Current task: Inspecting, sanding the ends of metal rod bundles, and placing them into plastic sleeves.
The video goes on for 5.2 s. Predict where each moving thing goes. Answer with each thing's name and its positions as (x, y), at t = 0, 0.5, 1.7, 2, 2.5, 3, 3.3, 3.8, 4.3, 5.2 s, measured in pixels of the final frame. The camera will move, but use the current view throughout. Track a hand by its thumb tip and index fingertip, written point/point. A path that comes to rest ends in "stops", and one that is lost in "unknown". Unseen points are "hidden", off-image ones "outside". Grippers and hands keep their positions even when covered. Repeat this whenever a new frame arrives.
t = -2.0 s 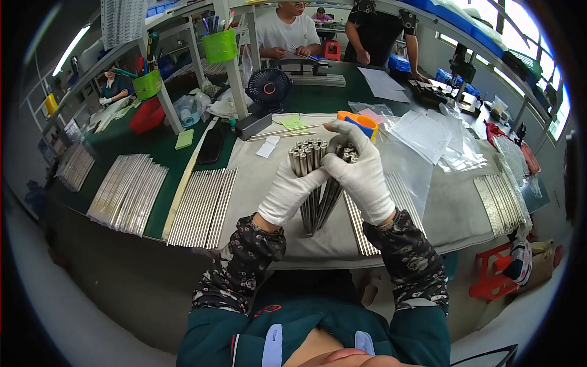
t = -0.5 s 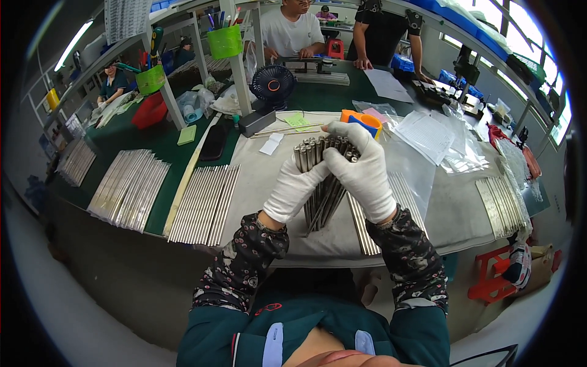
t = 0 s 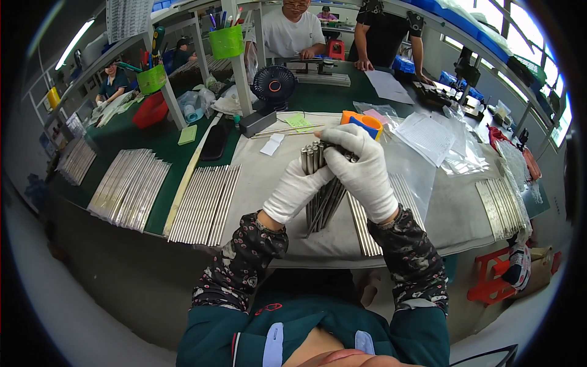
bundle of metal rods: (323, 183) (321, 185) (331, 182) (346, 216) (263, 286) (258, 295) (258, 293) (258, 293) (258, 290) (309, 191)
left hand: (333, 166)/(334, 154) (330, 165)/(332, 160) (337, 219)/(331, 193) (327, 267)/(329, 244) (242, 284)/(250, 282) (240, 292)/(248, 289) (241, 292)/(248, 290) (240, 293)/(248, 291) (237, 287)/(247, 285) (296, 247)/(290, 224)
right hand: (330, 149)/(325, 137) (325, 152)/(320, 140) (313, 182)/(315, 162) (363, 176)/(362, 164) (254, 294)/(255, 277) (246, 302)/(245, 286) (247, 300)/(245, 284) (246, 303)/(244, 285) (246, 299)/(246, 282) (303, 169)/(307, 144)

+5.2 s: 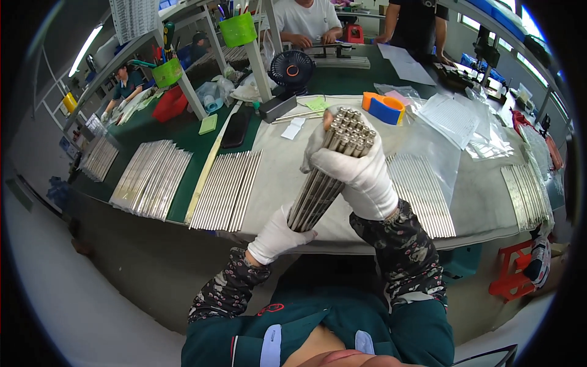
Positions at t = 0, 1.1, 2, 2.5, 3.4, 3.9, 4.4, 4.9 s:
bundle of metal rods: (327, 176) (316, 145) (315, 158) (314, 157) (301, 154) (316, 157) (325, 147) (331, 148)
brown sanding block: hidden hidden (309, 102) (308, 100) (348, 114) (350, 165) stops
left hand: (316, 233)/(311, 211) (338, 134)/(322, 113) (340, 127)/(326, 104) (339, 130)/(324, 108) (315, 144)/(308, 128) (334, 160)/(315, 127) (339, 156)/(321, 127) (344, 161)/(322, 126)
right hand: (314, 153)/(319, 129) (325, 147)/(345, 131) (321, 124)/(306, 98) (321, 118)/(306, 98) (349, 120)/(348, 109) (330, 107)/(322, 94) (254, 38)/(248, 26) (237, 6)/(236, 2)

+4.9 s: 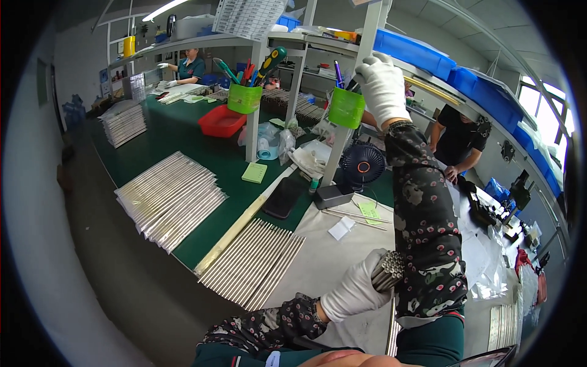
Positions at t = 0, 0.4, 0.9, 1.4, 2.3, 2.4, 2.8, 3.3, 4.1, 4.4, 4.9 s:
bundle of metal rods: (385, 275) (380, 283) (362, 288) (362, 289) (356, 295) (358, 291) (362, 268) (368, 268) (382, 271) (372, 267) (370, 272)
brown sanding block: (385, 287) (385, 287) (385, 287) (385, 287) (385, 287) (385, 287) (380, 280) (447, 221) (429, 238) (397, 285) (397, 285)
black pen: (354, 82) (444, 170) (451, 205) (448, 203) (453, 184) hidden hidden hidden hidden hidden hidden
left hand: (390, 290)/(386, 252) (387, 295)/(387, 263) (373, 299)/(373, 268) (374, 303)/(369, 274) (367, 308)/(364, 280) (373, 306)/(362, 276) (378, 274)/(375, 244) (385, 267)/(387, 241) (393, 270)/(391, 243) (389, 268)/(385, 239) (366, 288)/(364, 261)
right hand: (358, 77)/(359, 72) (456, 169)/(450, 172) (454, 215)/(454, 216) (450, 211)/(450, 211) (440, 200)/(442, 197) (422, 202)/(421, 200) (361, 301)/(374, 269) (428, 227)/(431, 206) (412, 240)/(411, 223) (384, 267)/(393, 243) (367, 271)/(374, 253)

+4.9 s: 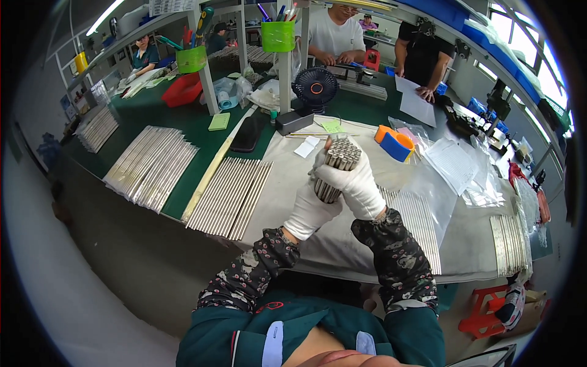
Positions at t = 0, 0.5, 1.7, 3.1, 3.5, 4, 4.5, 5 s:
brown sanding block: (367, 188) (367, 188) (367, 188) (367, 188) (357, 181) (348, 127) (344, 128) (343, 131)
left hand: (339, 197)/(329, 171) (338, 207)/(326, 171) (329, 208)/(320, 190) (352, 179)/(348, 161) (355, 183)/(350, 166) (352, 177)/(350, 162) stops
right hand: (320, 169)/(325, 152) (313, 187)/(320, 162) (313, 168)/(317, 162) (351, 204)/(348, 204) (352, 191)/(363, 162) (364, 135)/(364, 105) (357, 141)/(355, 111) (360, 135)/(359, 107)

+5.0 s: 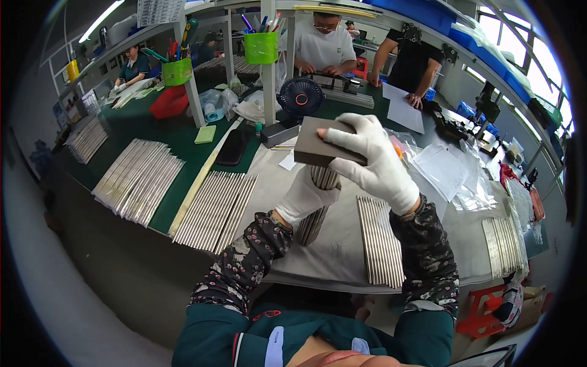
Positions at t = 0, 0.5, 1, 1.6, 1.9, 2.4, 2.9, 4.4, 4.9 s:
bundle of metal rods: (318, 195) (318, 193) (317, 193) (311, 238) (371, 284) (390, 293) (392, 294) (371, 297) (375, 293)
brown sanding block: (327, 143) (332, 143) (345, 179) (348, 183) stops
clear plastic sleeve: (427, 195) (427, 195) (427, 195) (427, 195) (427, 195) (426, 218) (426, 215) (405, 229) (360, 257)
left hand: (340, 191)/(336, 171) (337, 196)/(334, 177) (335, 199)/(333, 191) (321, 207)/(320, 198) (374, 253)/(374, 247) (385, 226)/(384, 225) (386, 228)/(384, 227) (389, 240)/(386, 236) (314, 308)/(314, 306)
right hand: (345, 148)/(344, 119) (345, 149)/(344, 120) (342, 188)/(355, 166) (306, 289)/(303, 273) (349, 338)/(342, 313) (366, 343)/(363, 318) (367, 344)/(362, 321) (356, 345)/(346, 324) (362, 335)/(349, 315)

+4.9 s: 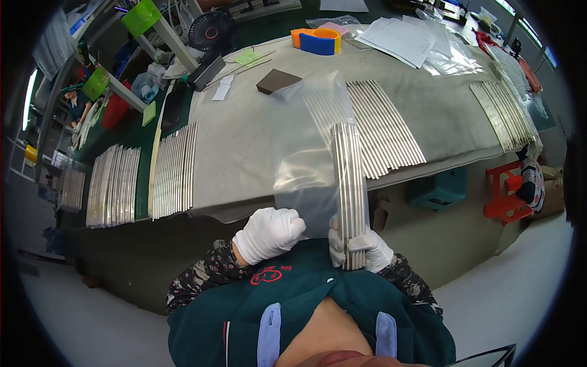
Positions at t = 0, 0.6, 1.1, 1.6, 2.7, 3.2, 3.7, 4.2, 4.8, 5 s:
bundle of metal rods: (349, 193) (315, 164) (238, 148) (243, 140) stops
clear plastic sleeve: (314, 156) (288, 151) (244, 157) (257, 167) (251, 156) stops
bundle of metal rods: (371, 127) (371, 127) (371, 127) (371, 127) (356, 148) (355, 156) (391, 151) (328, 78) (312, 83) (308, 83)
left hand: (295, 229)/(292, 227) (292, 237)/(288, 239) (252, 221)/(242, 230) (248, 252)/(235, 250) (345, 188)/(395, 144) (344, 199)/(369, 169) (394, 154)/(401, 139) (353, 98)/(341, 64) (337, 78)/(318, 50) (329, 67)/(313, 48)
right hand: (350, 247)/(333, 226) (318, 203)/(309, 188) (266, 167)/(264, 132) (275, 243)/(261, 215) (377, 159)/(384, 163) (374, 201)/(350, 207) (450, 137)/(395, 159) (300, 71)/(311, 36) (287, 66)/(293, 43) (305, 46)/(302, 36)

